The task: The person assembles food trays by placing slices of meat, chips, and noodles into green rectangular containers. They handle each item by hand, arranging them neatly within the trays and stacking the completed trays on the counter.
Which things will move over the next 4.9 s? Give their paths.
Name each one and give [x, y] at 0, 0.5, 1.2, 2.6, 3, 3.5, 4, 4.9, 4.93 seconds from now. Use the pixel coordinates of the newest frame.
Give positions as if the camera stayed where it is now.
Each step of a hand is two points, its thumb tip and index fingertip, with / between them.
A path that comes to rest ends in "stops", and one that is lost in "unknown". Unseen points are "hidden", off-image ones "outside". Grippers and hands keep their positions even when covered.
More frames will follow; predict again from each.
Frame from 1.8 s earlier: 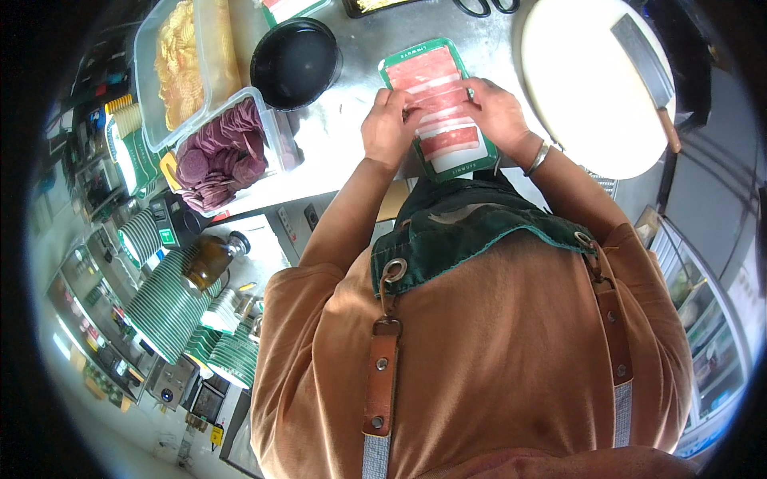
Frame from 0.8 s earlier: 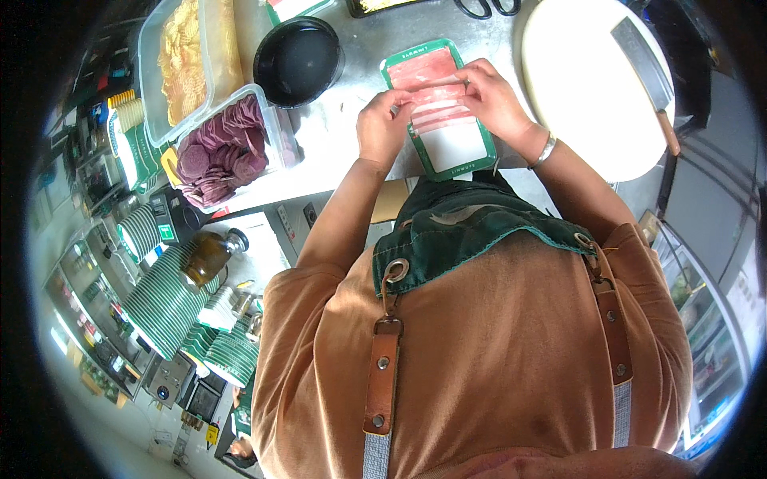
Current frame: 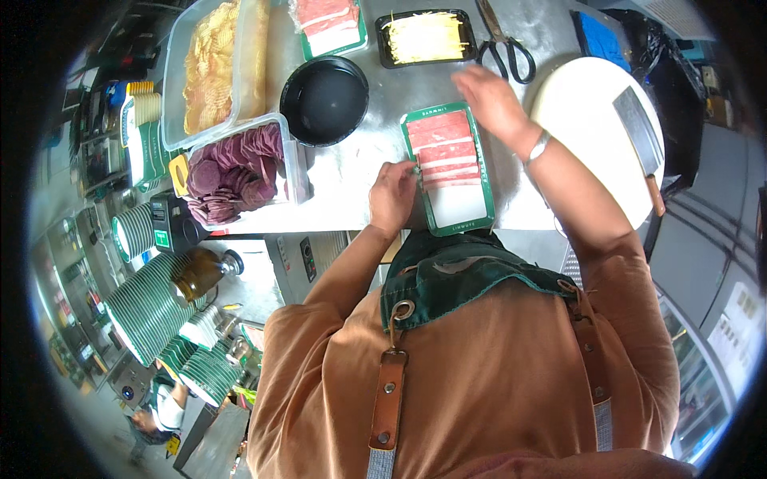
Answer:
bunch of enoki mushrooms: [425, 37] [419, 36] [421, 42] [422, 29] [419, 40] [426, 41] [469, 26] [472, 63] [473, 63]
left hand: [411, 178]/[410, 167] [402, 195]/[403, 185] [395, 195]/[397, 185] [402, 199]/[404, 190] [406, 194]/[409, 186] [409, 190]/[413, 182] [411, 178]/[414, 170] [463, 82]/[469, 65] [464, 82]/[472, 65]
right hand: [466, 88]/[457, 80] [457, 35]/[443, 28] [443, 37]/[438, 28] [447, 33]/[445, 20] [451, 49]/[440, 35] [457, 51]/[447, 29] [478, 40]/[473, 34] [482, 86]/[467, 71] [482, 88]/[468, 72]

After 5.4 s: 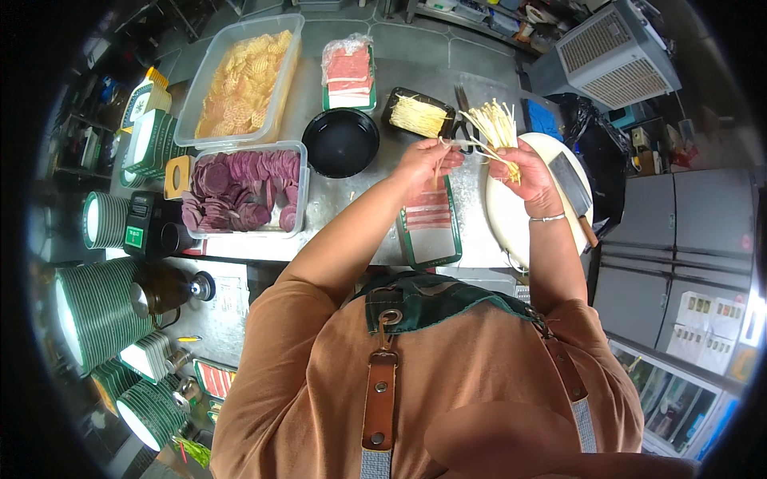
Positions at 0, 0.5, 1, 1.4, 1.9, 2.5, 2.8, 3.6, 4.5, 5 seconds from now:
bunch of enoki mushrooms: [496, 134] [477, 155] [493, 172] [503, 203] [506, 196] [503, 201] [499, 200] [487, 197] [435, 231] [417, 235]
left hand: [449, 144]/[457, 146] [465, 151]/[476, 141] [507, 180]/[508, 176] [511, 190]/[512, 187] [519, 199]/[515, 184] [511, 202]/[507, 187] [508, 206]/[504, 190] [487, 194]/[477, 179] [446, 233]/[446, 221] [404, 256]/[392, 245]
right hand: [501, 151]/[493, 137] [475, 180]/[474, 153] [491, 205]/[486, 179] [520, 211]/[517, 207] [513, 212]/[509, 201] [516, 215]/[513, 204] [506, 213]/[507, 206] [518, 197]/[519, 186] [447, 245]/[439, 224] [435, 240]/[416, 216]

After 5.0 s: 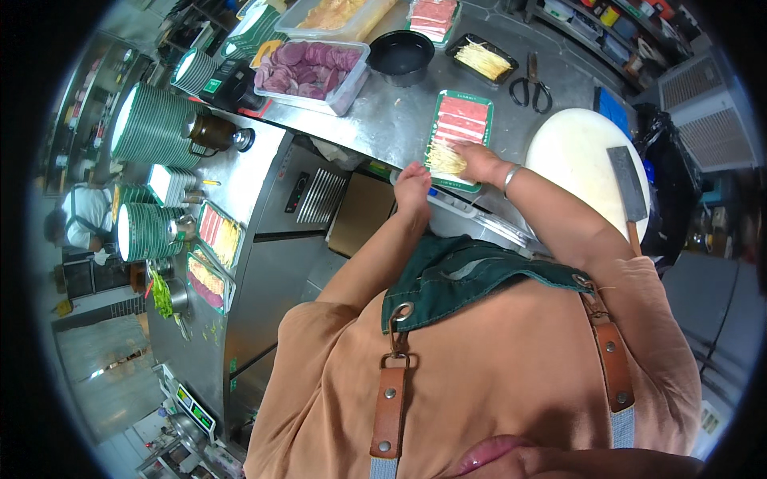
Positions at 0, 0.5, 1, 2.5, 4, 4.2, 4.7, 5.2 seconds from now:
green rectangular tray: [459, 139] [459, 139] [459, 139] [459, 139] [431, 167] [379, 178] [211, 236] [202, 238]
bunch of enoki mushrooms: [446, 159] [465, 166] [465, 167] [458, 163] [444, 192] [403, 201] [243, 237] [232, 244]
left hand: [424, 173]/[418, 161] [451, 173]/[453, 147] [459, 160]/[462, 139] [440, 164]/[437, 137] [422, 214]/[428, 201] [386, 228]/[390, 214] [251, 266]/[247, 261] [241, 266]/[239, 266]
right hand: [462, 171]/[451, 141] [488, 162]/[485, 152] [483, 166]/[481, 157] [483, 150]/[471, 143] [483, 183]/[478, 171] [479, 175]/[475, 163] [513, 180]/[509, 170] [502, 185]/[498, 177]

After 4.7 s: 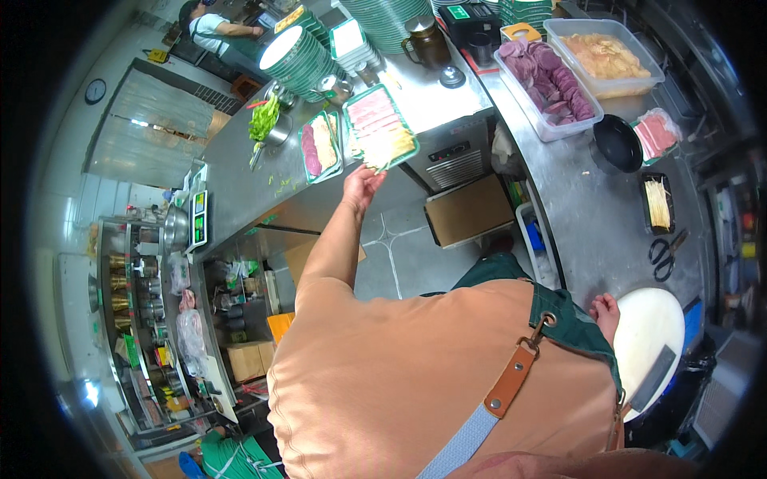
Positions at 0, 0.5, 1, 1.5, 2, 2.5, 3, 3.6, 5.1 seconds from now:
green rectangular tray: [380, 128] [362, 121] [368, 99] [394, 77] [430, 50] stops
bunch of enoki mushrooms: [388, 146] [368, 142] [375, 137] [369, 143] [363, 149] stops
left hand: [372, 172]/[369, 163] [358, 161]/[353, 158] [363, 120]/[364, 116] [404, 45]/[407, 50] [410, 35]/[404, 38] [429, 30]/[425, 32] [443, 22]/[441, 25] stops
right hand: [598, 302]/[602, 293] [588, 297]/[590, 289] [585, 286]/[586, 280] [589, 309]/[593, 305] [595, 315]/[593, 316] [597, 318]/[600, 314] [591, 320]/[591, 319] [591, 315]/[591, 315] [592, 311]/[593, 311]

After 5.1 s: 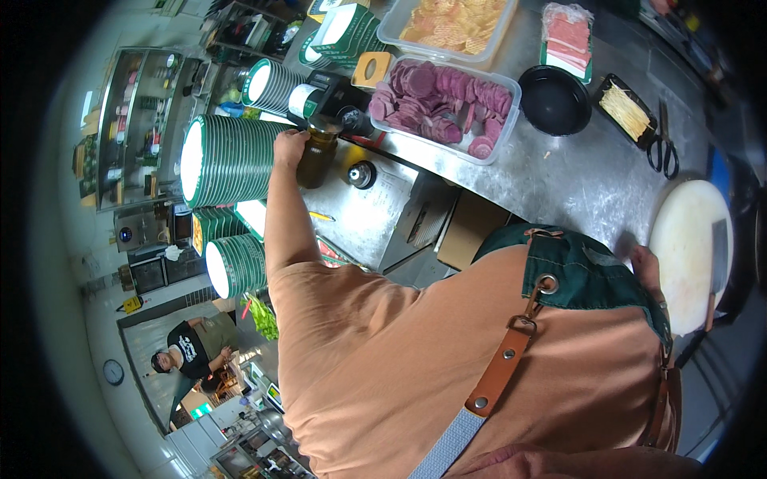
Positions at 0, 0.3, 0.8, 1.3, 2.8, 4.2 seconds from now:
glass tea pitcher with metal lid: [318, 153] [320, 150] [312, 166] [298, 178] [300, 171] [300, 171]
clear drinking cup: [354, 121] [354, 121] [354, 121] [354, 121] [355, 123] [347, 167]
left hand: [304, 133]/[301, 136] [299, 143]/[301, 146] [296, 179]/[299, 175] [310, 181]/[299, 179] [370, 130]/[339, 139] [385, 210]/[322, 124]
right hand: [635, 253]/[635, 250] [635, 253]/[635, 250] [632, 225]/[632, 222] [611, 192]/[613, 184] [616, 223]/[620, 202] [612, 226]/[618, 198]

